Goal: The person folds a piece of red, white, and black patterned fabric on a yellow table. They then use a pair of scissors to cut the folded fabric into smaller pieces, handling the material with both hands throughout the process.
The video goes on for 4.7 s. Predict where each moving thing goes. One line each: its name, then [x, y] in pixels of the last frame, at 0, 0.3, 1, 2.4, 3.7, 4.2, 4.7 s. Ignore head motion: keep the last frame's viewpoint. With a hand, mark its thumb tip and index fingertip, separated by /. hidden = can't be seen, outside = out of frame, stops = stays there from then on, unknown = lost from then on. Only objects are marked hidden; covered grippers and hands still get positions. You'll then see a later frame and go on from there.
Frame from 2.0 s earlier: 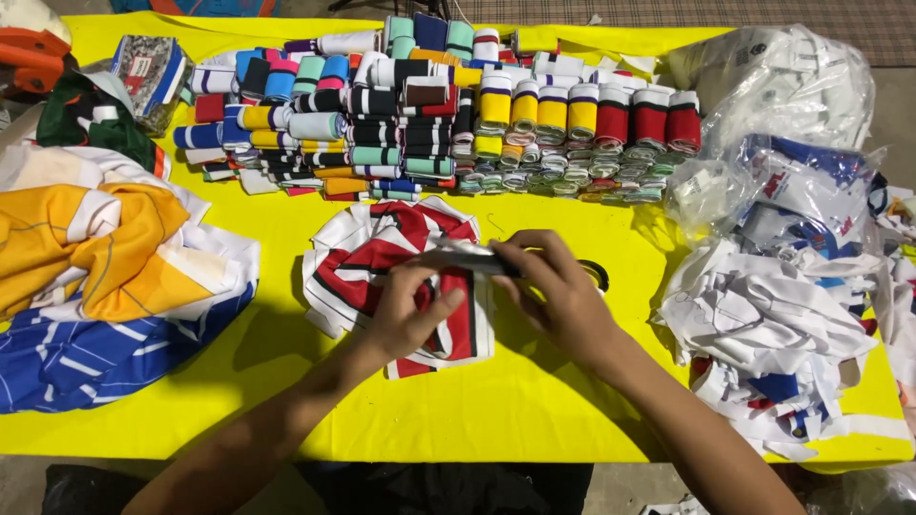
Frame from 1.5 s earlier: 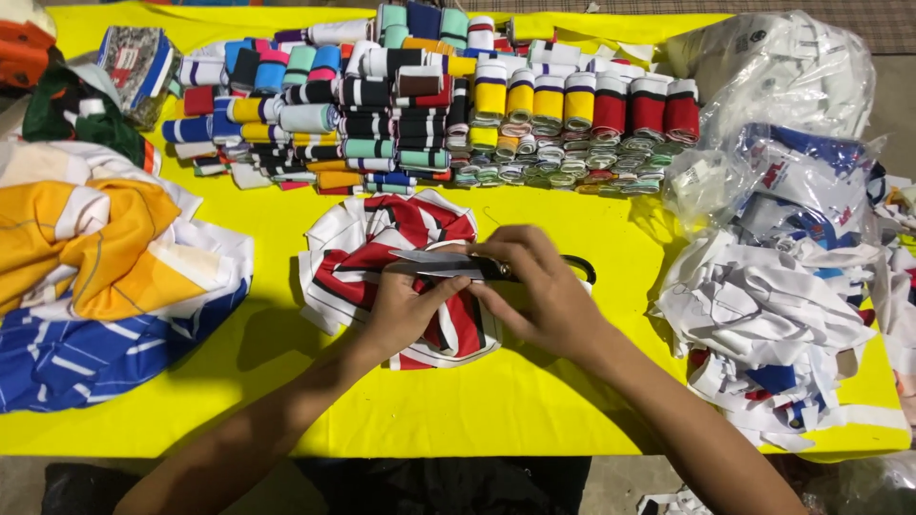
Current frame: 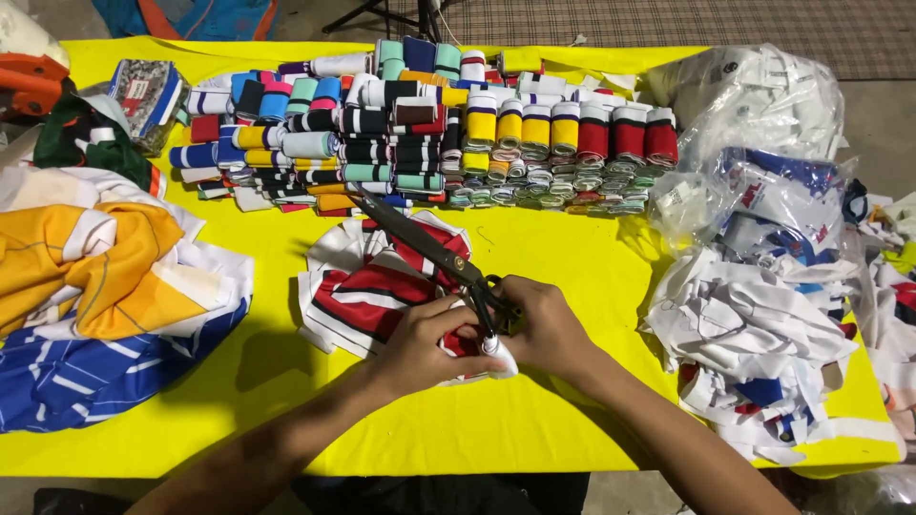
large black scissors: [455, 263] [471, 248] [470, 226] [495, 221] [477, 217] [481, 221] [474, 218]
left hand: [500, 366]/[481, 338] [487, 348]/[488, 327] [475, 322]/[483, 311] [479, 325]/[475, 297] [466, 314]/[456, 273] [476, 317]/[466, 285] [471, 314]/[454, 281]
right hand: [473, 336]/[498, 313] [481, 328]/[499, 307] [479, 322]/[481, 298] [476, 310]/[488, 278] [472, 313]/[478, 272] [479, 306]/[492, 268] [485, 309]/[485, 266]

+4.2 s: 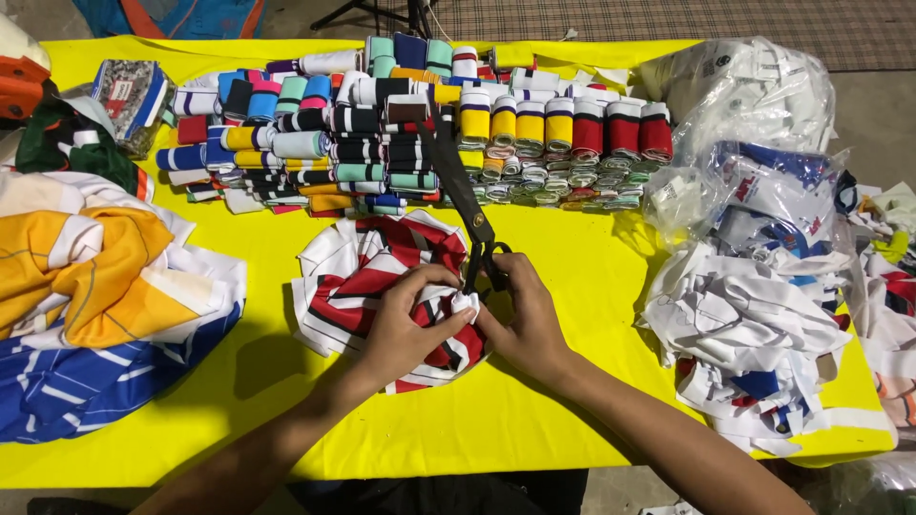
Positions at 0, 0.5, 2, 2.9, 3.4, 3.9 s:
large black scissors: [474, 217] [467, 215] [492, 224] [558, 234] [472, 237] [451, 220]
left hand: [471, 315]/[460, 282] [466, 311]/[448, 278] [470, 323]/[455, 311] [437, 284]/[434, 255] [488, 331]/[476, 307] [476, 325]/[459, 285]
right hand: [474, 304]/[486, 265] [479, 306]/[479, 263] [478, 301]/[498, 267] [485, 294]/[512, 276] [474, 294]/[496, 272] [467, 303]/[481, 264]

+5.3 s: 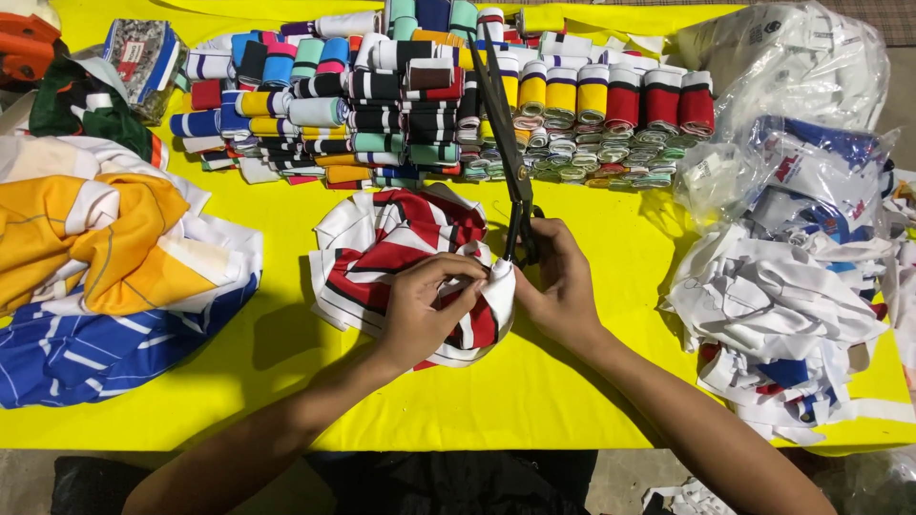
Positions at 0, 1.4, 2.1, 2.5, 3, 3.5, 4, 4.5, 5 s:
large black scissors: [518, 175] [518, 211] [494, 216] [488, 230] [499, 226] [501, 224] [504, 233] [513, 224] [518, 226]
left hand: [482, 285]/[485, 274] [493, 302]/[482, 255] [463, 258]/[448, 254] [481, 281]/[472, 267] [478, 280]/[476, 279] [467, 271]/[456, 262] [466, 282]/[456, 269] [462, 260]/[435, 234] [479, 290]/[487, 267]
right hand: [504, 268]/[518, 228] [491, 295]/[512, 276] [490, 302]/[505, 290] [484, 297]/[496, 285] [497, 302]/[504, 278] [508, 299]/[510, 282] [509, 313]/[514, 298] [517, 305]/[522, 295] [518, 301]/[524, 294]

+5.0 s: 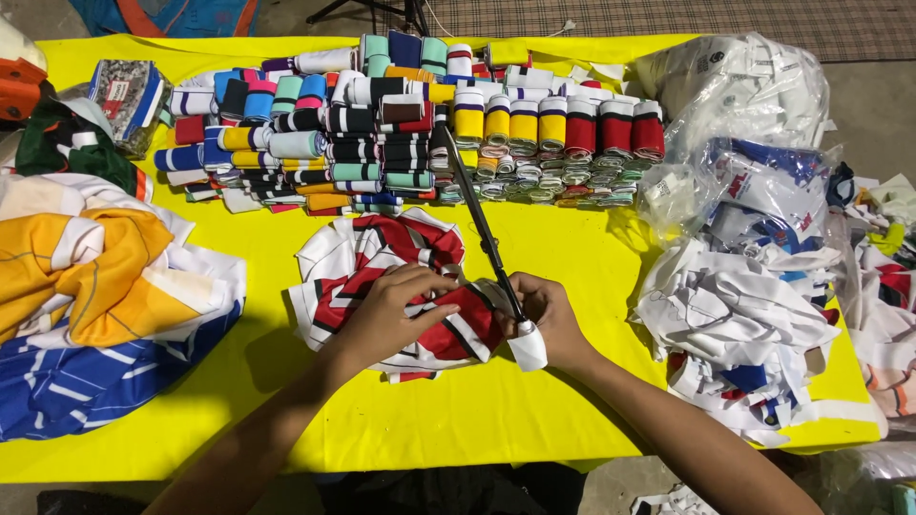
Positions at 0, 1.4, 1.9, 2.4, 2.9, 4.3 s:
large black scissors: [490, 245] [501, 243] [498, 243] [510, 238] [506, 242] [496, 250]
left hand: [454, 307]/[460, 285] [453, 312]/[468, 315] [464, 313]/[471, 306] [443, 280]/[449, 284] [460, 309]/[460, 287] [427, 292]/[435, 258]

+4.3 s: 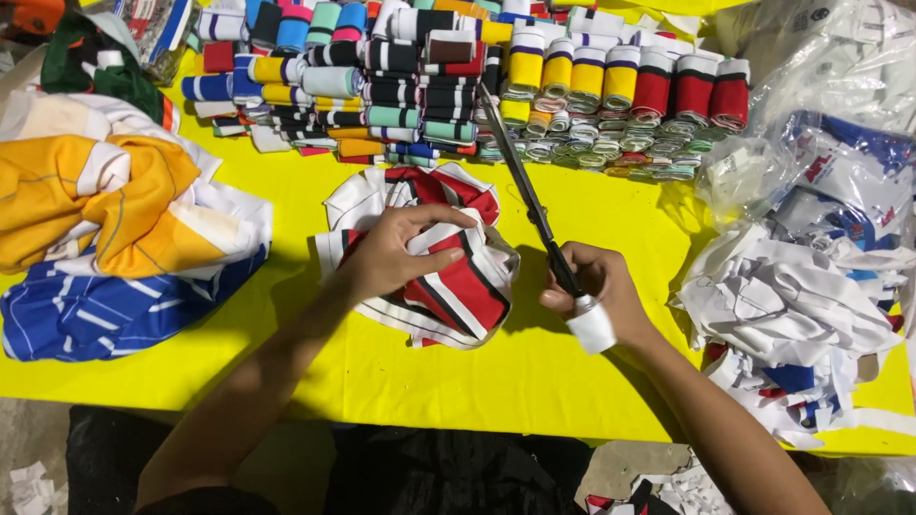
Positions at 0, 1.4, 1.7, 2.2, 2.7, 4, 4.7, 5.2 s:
large black scissors: [538, 216] [515, 294] [516, 296] [523, 281] [527, 273] [515, 296] [513, 295] [508, 297]
red, white and black patterned fabric: [419, 253] [400, 253] stops
left hand: [462, 255]/[474, 218] [413, 295]/[458, 256] [412, 300]/[459, 269] [402, 267]/[426, 211] [408, 236]/[423, 219] [413, 288]/[452, 262] [413, 292]/[454, 264] [419, 293]/[459, 265]
right hand: [536, 295]/[548, 287] [576, 337]/[580, 338] [581, 340]/[582, 341] [576, 326]/[581, 330] [580, 320]/[584, 326] [572, 341]/[584, 339] [567, 335]/[586, 340] [571, 341]/[577, 344]

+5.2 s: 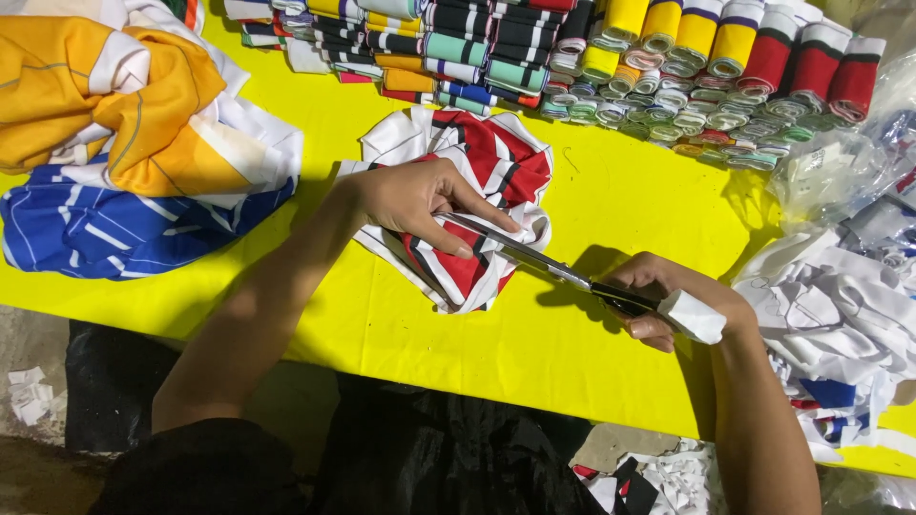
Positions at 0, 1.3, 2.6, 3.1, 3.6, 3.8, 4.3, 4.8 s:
large black scissors: [564, 273] [560, 275] [558, 272] [558, 273] [558, 272] [562, 270] [577, 228] [562, 222]
left hand: [466, 256]/[513, 230] [470, 260]/[518, 236] [469, 258]/[516, 232] [469, 259]/[517, 235] [470, 260]/[517, 234] [467, 258]/[519, 231] [467, 164]/[457, 128] [459, 140]/[444, 111]
right hand: [636, 332]/[630, 332] [630, 329]/[625, 334] [620, 328]/[626, 332] [619, 328]/[630, 331] [613, 328]/[631, 330] [615, 324]/[635, 329] [632, 298]/[630, 310] [605, 290]/[599, 308]

